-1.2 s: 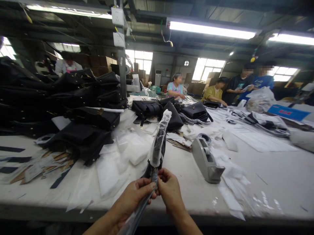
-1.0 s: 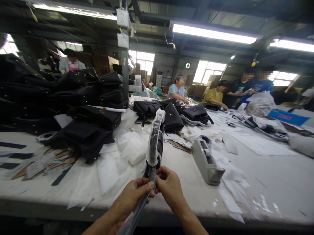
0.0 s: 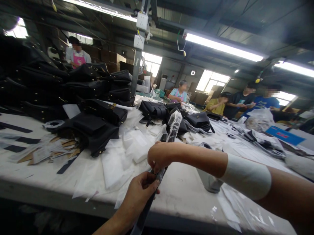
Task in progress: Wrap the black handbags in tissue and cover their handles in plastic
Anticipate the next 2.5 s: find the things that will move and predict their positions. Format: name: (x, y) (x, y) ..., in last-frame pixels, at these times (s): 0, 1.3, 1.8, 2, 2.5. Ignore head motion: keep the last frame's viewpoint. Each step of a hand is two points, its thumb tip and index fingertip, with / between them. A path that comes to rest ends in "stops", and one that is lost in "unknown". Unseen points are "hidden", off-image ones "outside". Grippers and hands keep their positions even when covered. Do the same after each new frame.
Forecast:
black handbag with plastic-wrapped handle: (160, 171) (167, 157) (177, 164) (182, 166) (212, 180)
left hand: (161, 180)/(158, 182) (168, 169)/(156, 154) (159, 164)/(153, 163) (163, 171)/(157, 167) (182, 206)/(176, 181)
right hand: (150, 173)/(156, 169) (177, 140)/(175, 127) (191, 148)/(191, 139) (200, 156)/(200, 146) (222, 124)/(209, 128)

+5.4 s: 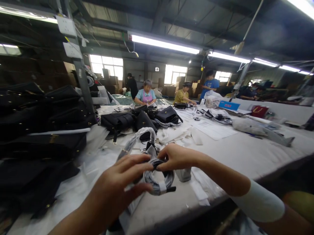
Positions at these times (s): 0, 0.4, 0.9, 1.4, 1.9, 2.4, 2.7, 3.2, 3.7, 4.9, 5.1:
black handbag with plastic-wrapped handle: (135, 186) (135, 186) (136, 185) (137, 179) (140, 177) (141, 175) (143, 169) (142, 162) (138, 166) (131, 194) (130, 196)
coiled strap in plastic: (159, 178) (147, 168) (142, 153) (135, 148) (135, 147) (128, 146) (129, 146) (130, 148) (131, 145) (131, 150) (131, 149)
small paper wrapping strip: hidden hidden hidden hidden hidden hidden hidden (152, 139) (157, 132) (134, 151) (134, 150)
left hand: (147, 183)/(151, 169) (150, 181)/(151, 163) (133, 135)/(135, 147) (133, 140)/(136, 149) (133, 140)/(137, 147) (125, 143)/(125, 146) (124, 143)/(124, 147) (122, 144)/(125, 148) (126, 141)/(130, 145) (133, 144)/(136, 147) (134, 144)/(137, 146)
right hand: (159, 168)/(159, 168) (161, 170)/(154, 155) (146, 146)/(143, 145) (138, 141)/(136, 144) (145, 143)/(141, 140) (164, 157)/(160, 154) (157, 148)/(159, 146) (152, 140)/(154, 138) (159, 134)/(156, 133) (137, 149)/(132, 147) (140, 142)/(132, 146)

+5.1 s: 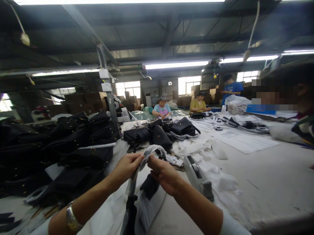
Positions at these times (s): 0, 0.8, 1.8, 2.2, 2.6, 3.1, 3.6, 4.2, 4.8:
black handbag with plastic-wrapped handle: (145, 198) (142, 203) (141, 199) (143, 198) (144, 198) (145, 201) (146, 202) (148, 206) (155, 192)
coiled strap in plastic: (145, 160) (142, 162) (145, 160) (149, 158) (151, 157) (151, 159) (151, 161) (152, 162) (146, 163)
small paper wrapping strip: (148, 161) (139, 154) (145, 160) (145, 158) (149, 158) (148, 161) stops
left hand: (147, 156)/(151, 157) (144, 155)/(136, 147) (144, 157)/(146, 154) (148, 160)/(146, 156) (146, 159)/(146, 156) (149, 161)/(149, 159) (147, 165)/(149, 159) (147, 171)/(149, 159) (149, 164)/(144, 158)
right hand: (152, 154)/(146, 157) (147, 155)/(145, 155) (151, 166)/(149, 157) (149, 162)/(150, 157) (149, 163)/(150, 158) (151, 161)/(152, 158) (150, 159)/(152, 161) (151, 164)/(152, 162) (180, 162)/(178, 159)

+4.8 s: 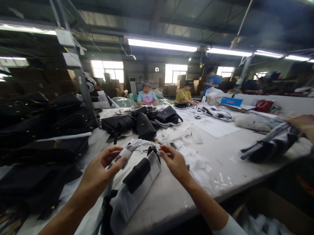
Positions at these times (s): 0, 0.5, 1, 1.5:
black handbag with plastic-wrapped handle: (133, 186) (132, 182) (130, 181) (126, 184)
piece of clear tape: hidden (183, 162) (187, 170) (145, 155)
right hand: (162, 151)/(161, 147) (181, 157)/(182, 163) (186, 166)/(188, 171) (147, 165)/(147, 152)

